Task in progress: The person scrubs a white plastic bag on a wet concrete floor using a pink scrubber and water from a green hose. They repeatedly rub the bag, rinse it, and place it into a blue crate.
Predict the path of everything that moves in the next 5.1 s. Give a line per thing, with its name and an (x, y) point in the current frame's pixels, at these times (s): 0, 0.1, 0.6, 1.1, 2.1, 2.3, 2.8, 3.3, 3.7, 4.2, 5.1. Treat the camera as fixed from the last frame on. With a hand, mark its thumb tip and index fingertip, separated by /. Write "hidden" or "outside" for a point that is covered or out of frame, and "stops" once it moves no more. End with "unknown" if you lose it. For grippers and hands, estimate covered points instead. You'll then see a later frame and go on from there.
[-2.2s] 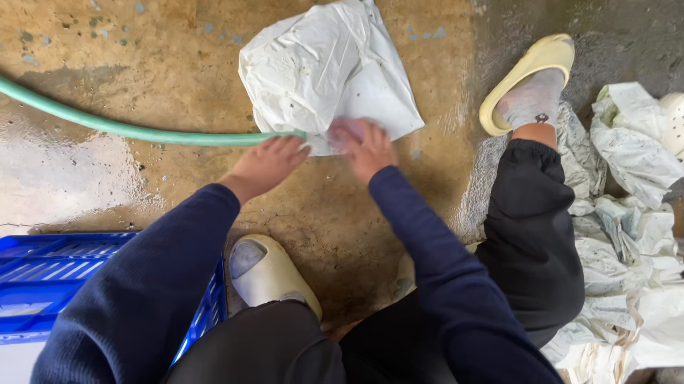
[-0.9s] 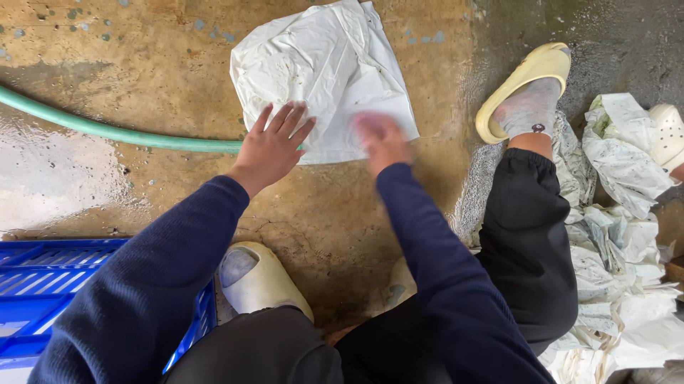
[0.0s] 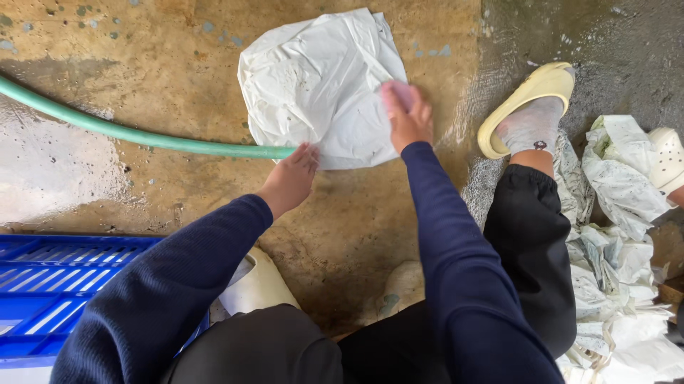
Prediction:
white plastic bag: (321, 90) (323, 90) (320, 90) (329, 91) (329, 81) (334, 87) (336, 80) (345, 119) (349, 199) (345, 205) (348, 191)
pink oval scrubber: (398, 98) (398, 98) (388, 100) (381, 134) (326, 147) (351, 137) (332, 167) (418, 153) (328, 159) (328, 191) (328, 165)
left hand: (314, 197)/(316, 168) (317, 198)/(319, 167) (315, 175)/(313, 168) (296, 119)/(284, 126) (291, 119)/(287, 117) (297, 121)/(295, 114) (334, 135)/(331, 107) (361, 207)/(365, 186) (322, 255)/(323, 245) (315, 232)/(306, 229) (313, 239)/(310, 211)
right hand: (393, 121)/(389, 93) (389, 120)/(396, 90) (381, 115)/(399, 82) (380, 149)/(382, 124) (322, 167)/(330, 144) (344, 153)/(337, 136) (334, 182)/(332, 167) (411, 173)/(428, 144) (325, 182)/(313, 154) (321, 206)/(322, 180) (312, 180)/(335, 156)

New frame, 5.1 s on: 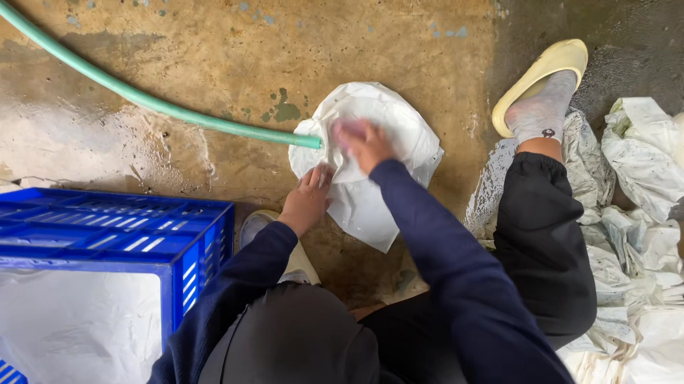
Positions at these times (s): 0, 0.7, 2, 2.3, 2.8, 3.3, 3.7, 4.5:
white plastic bag: (368, 160) (362, 159) (373, 148) (371, 146) stops
pink oval scrubber: (351, 132) (356, 105) (346, 93) (362, 94) (347, 104) (342, 107) (385, 136) (350, 149)
left hand: (332, 208)/(330, 181) (331, 207)/(331, 178) (336, 150)/(322, 126) (337, 150)/(322, 134) (331, 140)/(321, 137) (330, 139)/(327, 134) (338, 141)/(338, 117) (338, 117)/(335, 115)
right hand: (336, 143)/(356, 127) (356, 124)/(342, 103) (336, 106)/(352, 91) (357, 110)/(357, 90) (341, 109)/(353, 100) (339, 123)/(336, 105) (386, 159)/(385, 134) (348, 172)/(334, 156)

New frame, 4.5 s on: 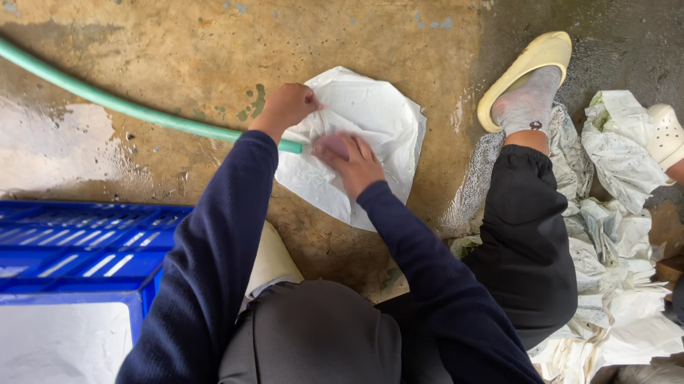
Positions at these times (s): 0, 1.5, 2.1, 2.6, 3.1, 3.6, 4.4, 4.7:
white plastic bag: (353, 144) (349, 136) (349, 132) (343, 125) (344, 125) (345, 128) (339, 121) (342, 119)
pink oval scrubber: (335, 146) (381, 127) (320, 127) (322, 104) (321, 108) (323, 129) (359, 146) (406, 129)
left hand: (320, 112)/(317, 110) (345, 126)/(338, 123) (305, 104)/(300, 107) (288, 100)/(289, 83) (290, 100)/(290, 98) (291, 104)/(291, 97) (274, 71)/(272, 71) (332, 95)/(336, 86)
right hand: (334, 170)/(318, 154) (378, 148)/(375, 126) (304, 138)/(322, 114) (324, 127)/(312, 105) (325, 133)/(315, 114) (323, 151)/(326, 127) (355, 168)/(350, 152) (398, 149)/(397, 124)

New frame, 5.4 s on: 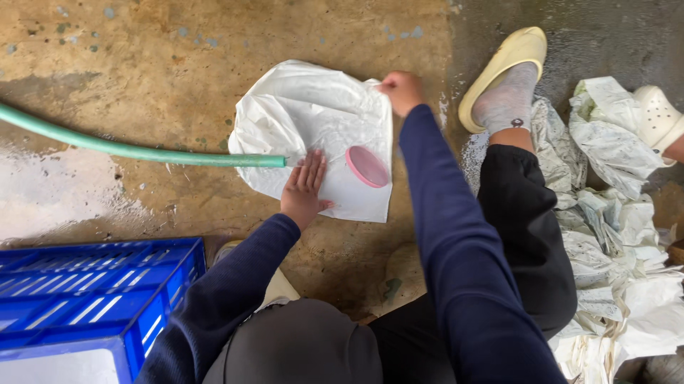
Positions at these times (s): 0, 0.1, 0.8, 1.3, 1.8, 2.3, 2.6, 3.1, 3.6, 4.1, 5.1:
white plastic bag: (315, 139) (315, 138) (322, 132) (312, 130) (309, 130) (306, 130) (306, 130) (305, 132) (306, 131) (304, 130) (315, 134)
pink oval scrubber: (367, 166) (367, 166) (367, 166) (328, 186) (358, 136) (377, 116) (357, 161) (348, 135) (361, 112) (338, 115) (374, 182)
left hand: (333, 210)/(323, 166) (335, 210)/(323, 166) (329, 213)/(322, 173) (307, 205)/(295, 162) (306, 205)/(293, 165) (307, 207)/(293, 165) (308, 207)/(293, 165) (309, 208)/(296, 162) (308, 206)/(299, 165) (306, 207)/(297, 166) (265, 107)/(236, 93)
right hand: (371, 88)/(378, 86) (383, 83)/(388, 82) (426, 69)/(420, 69) (325, 212)/(323, 184) (353, 150)/(351, 125) (381, 136)/(380, 110) (365, 179)/(356, 158) (359, 156)/(345, 137) (392, 132)/(361, 106) (353, 136)/(333, 114) (376, 205)/(377, 182)

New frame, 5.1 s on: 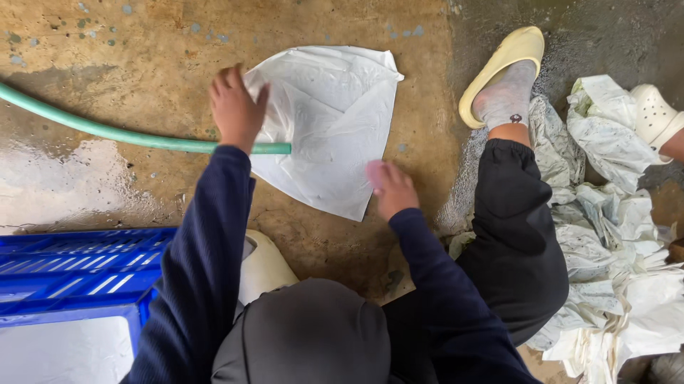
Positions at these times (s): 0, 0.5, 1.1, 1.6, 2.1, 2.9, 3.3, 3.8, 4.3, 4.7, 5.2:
white plastic bag: (321, 126) (325, 120) (380, 0) (350, 64) (360, 105) (340, 113) (336, 108) (330, 108) (326, 110) (331, 112) (339, 117)
pink oval scrubber: (377, 175) (388, 177) (406, 165) (414, 163) (395, 127) (367, 160) (334, 147) (311, 79) (292, 62) (343, 149) (355, 199)
left hand: (274, 99)/(247, 85) (259, 49)/(258, 54) (376, 58)/(390, 57) (353, 176)/(351, 141) (332, 202)/(340, 182) (303, 198)/(307, 186) (301, 198)/(307, 185) (303, 197)/(306, 186) (299, 198)/(303, 189) (302, 196)/(307, 185) (306, 191)/(303, 188)
right hand: (379, 197)/(380, 174) (386, 194)/(396, 171) (400, 183)/(415, 162) (406, 179)/(425, 156) (389, 149)/(384, 123) (382, 188)/(360, 159) (354, 167)/(332, 144) (319, 105)/(301, 78) (295, 83)/(277, 58) (348, 167)/(337, 149) (354, 218)/(355, 194)

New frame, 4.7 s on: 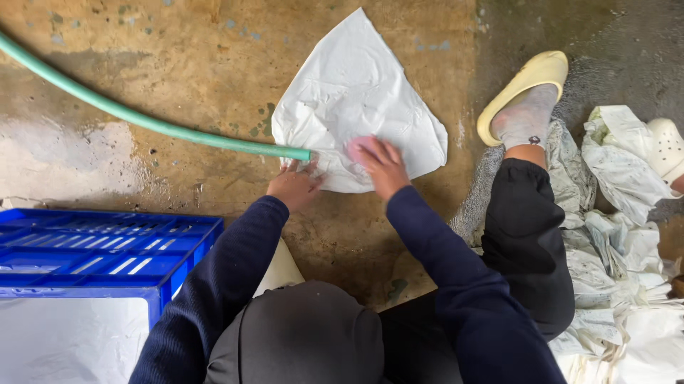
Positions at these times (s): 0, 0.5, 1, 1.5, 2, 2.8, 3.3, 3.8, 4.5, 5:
white plastic bag: (357, 112) (365, 118) (432, 107) (376, 109) (359, 92) (367, 111) (347, 103) (344, 130) (355, 120) (349, 120)
pink oval scrubber: (364, 150) (372, 201) (383, 225) stops
left hand: (320, 192)/(325, 182) (325, 188)/(322, 185) (408, 89)/(401, 87) (353, 60)/(357, 63) (299, 27)/(290, 38) (298, 79)/(319, 83) (286, 58)/(278, 51) (317, 88)/(319, 77) (305, 49)/(293, 79) (323, 69)/(312, 53)
right hand: (367, 168)/(358, 149) (367, 220)/(371, 195) (382, 197)/(400, 175) (410, 113)/(417, 97) (437, 97)/(439, 101) (405, 137)/(415, 138) (408, 157)/(416, 139) (403, 80)/(388, 81) (429, 99)/(430, 110) (351, 130)/(362, 81)

